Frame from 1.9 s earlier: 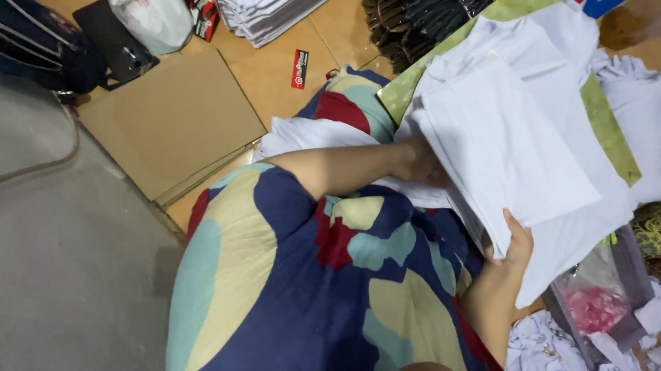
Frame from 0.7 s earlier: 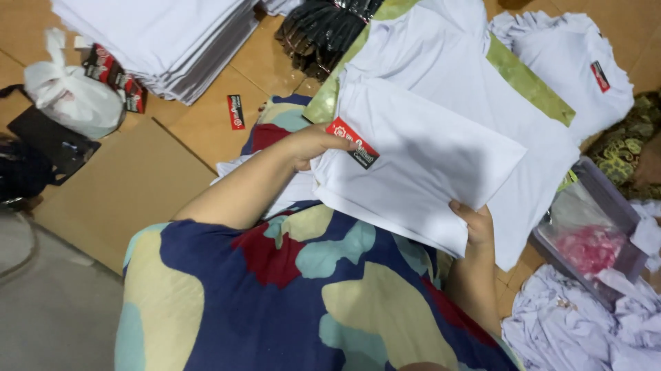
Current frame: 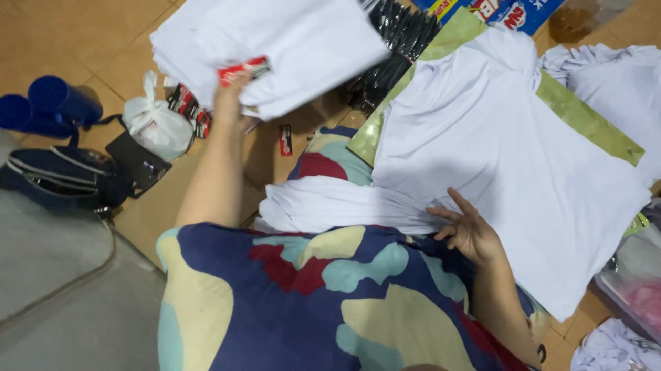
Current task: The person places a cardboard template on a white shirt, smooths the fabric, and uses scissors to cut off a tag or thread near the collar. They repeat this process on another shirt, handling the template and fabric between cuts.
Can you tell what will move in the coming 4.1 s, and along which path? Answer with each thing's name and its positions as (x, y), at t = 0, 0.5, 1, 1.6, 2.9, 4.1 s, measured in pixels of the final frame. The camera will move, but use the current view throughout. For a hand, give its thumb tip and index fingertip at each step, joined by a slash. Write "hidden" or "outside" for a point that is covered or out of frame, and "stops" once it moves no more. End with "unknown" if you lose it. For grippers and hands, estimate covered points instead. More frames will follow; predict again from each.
folded white shirt with red tag: (274, 46) (234, 30) (238, 50) stops
white long-sleeved shirt: (501, 165) (501, 165) (501, 165) (530, 177) (510, 167) (494, 164)
left hand: (253, 71)/(244, 67) (213, 56)/(193, 58) (268, 79)/(233, 58) (437, 96)/(432, 75) (393, 89)/(386, 95) (394, 161)/(394, 131)
right hand: (476, 214)/(450, 191) (468, 202)/(443, 189) (499, 203)/(503, 191) (541, 230)/(563, 220) (544, 230)/(564, 220) (537, 236)/(566, 230)

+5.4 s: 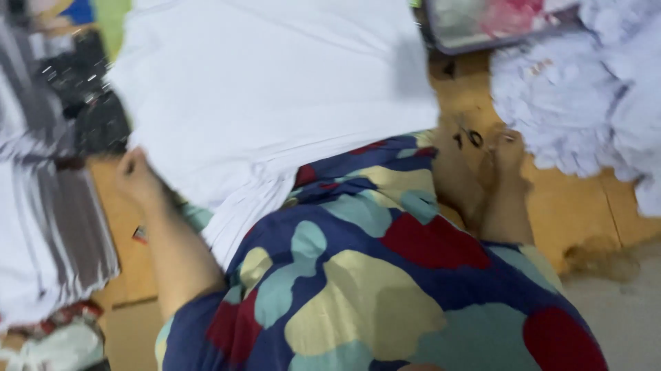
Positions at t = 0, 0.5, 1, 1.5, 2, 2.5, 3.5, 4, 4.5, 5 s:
white long-sleeved shirt: (274, 77) (269, 81) (271, 91) (254, 90) (255, 92) (255, 93) (248, 96) (254, 91) (259, 90) (271, 91)
black-handled scissors: (471, 134) (462, 130) (473, 128) (310, 61) (176, 144) (178, 143) (162, 129) (158, 144) (163, 144) (184, 150)
left hand: (139, 148)/(138, 147) (139, 152)/(134, 153) (124, 158)/(127, 157) (116, 164)/(121, 164) (118, 165)/(124, 167) (121, 165)/(124, 166) (102, 159)/(111, 158) (113, 157)/(118, 157) (141, 159)/(123, 142) (138, 160)/(135, 156)
right hand: (496, 129)/(500, 131) (443, 125)/(449, 125) (472, 123)/(472, 131) (305, 85)/(298, 67) (175, 158)/(167, 143) (178, 154)/(172, 144) (134, 153)/(115, 135) (143, 146)/(126, 141) (150, 142)/(132, 138) (175, 152)/(161, 142)

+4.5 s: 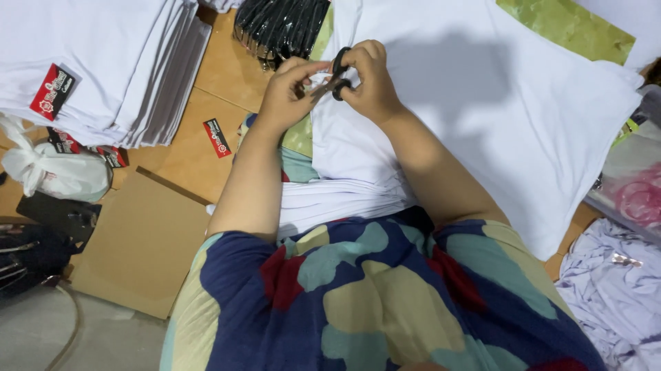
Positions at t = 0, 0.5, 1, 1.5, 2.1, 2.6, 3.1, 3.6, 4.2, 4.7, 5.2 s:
black-handled scissors: (333, 80) (337, 96) (347, 107) (366, 86) (382, 59) (407, 52) (408, 53) (444, 86) (501, 231) (526, 293) (543, 307)
left hand: (321, 89)/(327, 63) (312, 83)/(318, 80) (321, 90)/(320, 77) (298, 70)/(299, 72) (343, 55)/(344, 48) (279, 77)/(287, 80) (298, 75)/(303, 73) (240, 83)/(241, 85) (334, 111)/(344, 83) (332, 59)/(329, 31) (364, 0)/outside
right hand: (344, 82)/(341, 69) (347, 103)/(349, 87) (360, 111)/(356, 99) (351, 101)/(362, 82) (365, 67)/(376, 66) (404, 45)/(394, 47) (405, 47)/(395, 50) (455, 74)/(445, 80) (561, 261)/(567, 269) (534, 275)/(528, 286) (579, 209)/(591, 204)

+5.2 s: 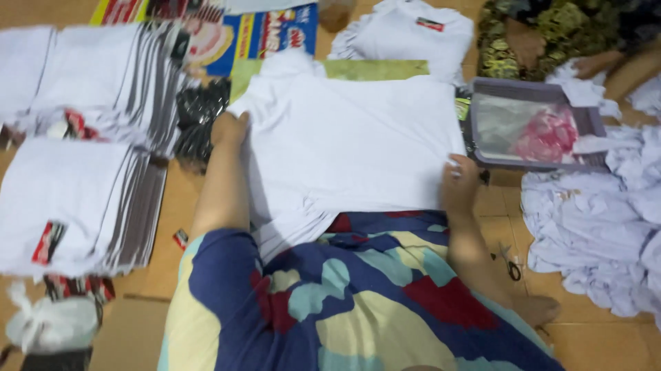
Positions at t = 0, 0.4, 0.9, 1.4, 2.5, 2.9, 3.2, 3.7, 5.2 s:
white long-sleeved shirt: (351, 142) (345, 141) (339, 138) (330, 138) (341, 141) stops
brown cardboard template: (129, 335) (129, 335) (129, 335) (129, 335) (129, 335) (255, 138) (278, 152) (363, 199) (284, 134)
left hand: (245, 112)/(234, 118) (218, 105)/(215, 104) (221, 125)/(213, 114) (218, 150)/(216, 152) (145, 279)/(148, 274) (139, 205)/(145, 187) (184, 196)/(198, 188) (264, 211)/(265, 196) (256, 214)/(254, 214)
right hand: (450, 163)/(452, 155) (406, 153)/(416, 140) (412, 150)/(430, 134) (435, 151)/(451, 142) (362, 170)/(363, 157) (333, 194)/(332, 159) (378, 180)/(393, 144) (399, 165)/(387, 172) (328, 142)/(345, 115)

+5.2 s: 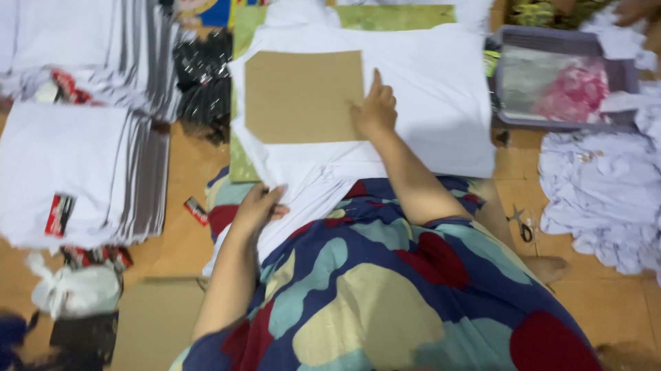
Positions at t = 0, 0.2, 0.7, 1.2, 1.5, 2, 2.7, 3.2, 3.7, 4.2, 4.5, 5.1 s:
white long-sleeved shirt: (372, 103) (377, 95) (379, 104) (386, 117) (383, 118) (379, 111) (371, 104) stops
left hand: (281, 186)/(276, 186) (283, 198)/(274, 195) (290, 192)/(273, 202) (272, 236)/(266, 236) (258, 237)/(254, 246) (240, 269)/(243, 271) (299, 107)/(292, 76) (280, 104)/(275, 109) (286, 100)/(278, 105) (279, 101)/(267, 103) (273, 104)/(265, 112) (274, 103)/(265, 100)
right hand: (353, 107)/(374, 75) (337, 134)/(338, 113) (324, 171)/(328, 154) (331, 171)/(340, 156) (337, 170)/(340, 155) (467, 159)/(457, 142) (498, 118)/(499, 111) (499, 122)/(499, 118) (523, 130)/(514, 136) (499, 107)/(497, 103) (504, 102)/(513, 101) (494, 104)/(497, 101)

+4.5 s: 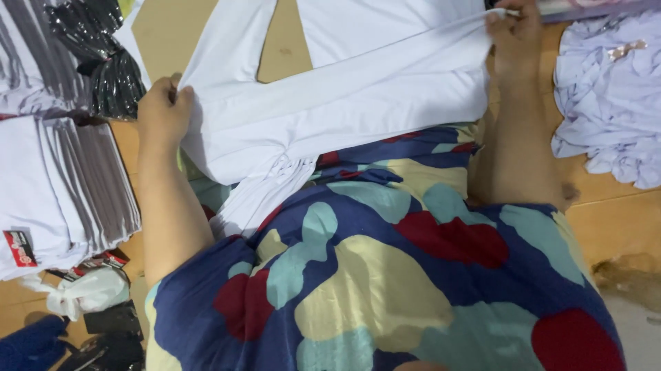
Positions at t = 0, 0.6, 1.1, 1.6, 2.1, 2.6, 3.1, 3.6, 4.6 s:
white long-sleeved shirt: (320, 52) (317, 52) (309, 50) (319, 68) (317, 64) (306, 47) stops
left hand: (184, 86)/(178, 98) (180, 87)/(169, 85) (168, 112)/(168, 91) (191, 142)/(193, 121) (172, 130)/(180, 124) (195, 127)/(198, 136) (187, 124)/(191, 123) (156, 125)/(161, 114) (224, 98)/(184, 66)
right hand: (490, 13)/(502, 11) (477, 17)/(481, 12) (486, 45)/(467, 38) (488, 66)/(476, 53) (377, 51)/(370, 43) (298, 26)/(286, 2) (286, 21)/outside (285, 26)/(280, 7) (248, 14)/(248, 15)

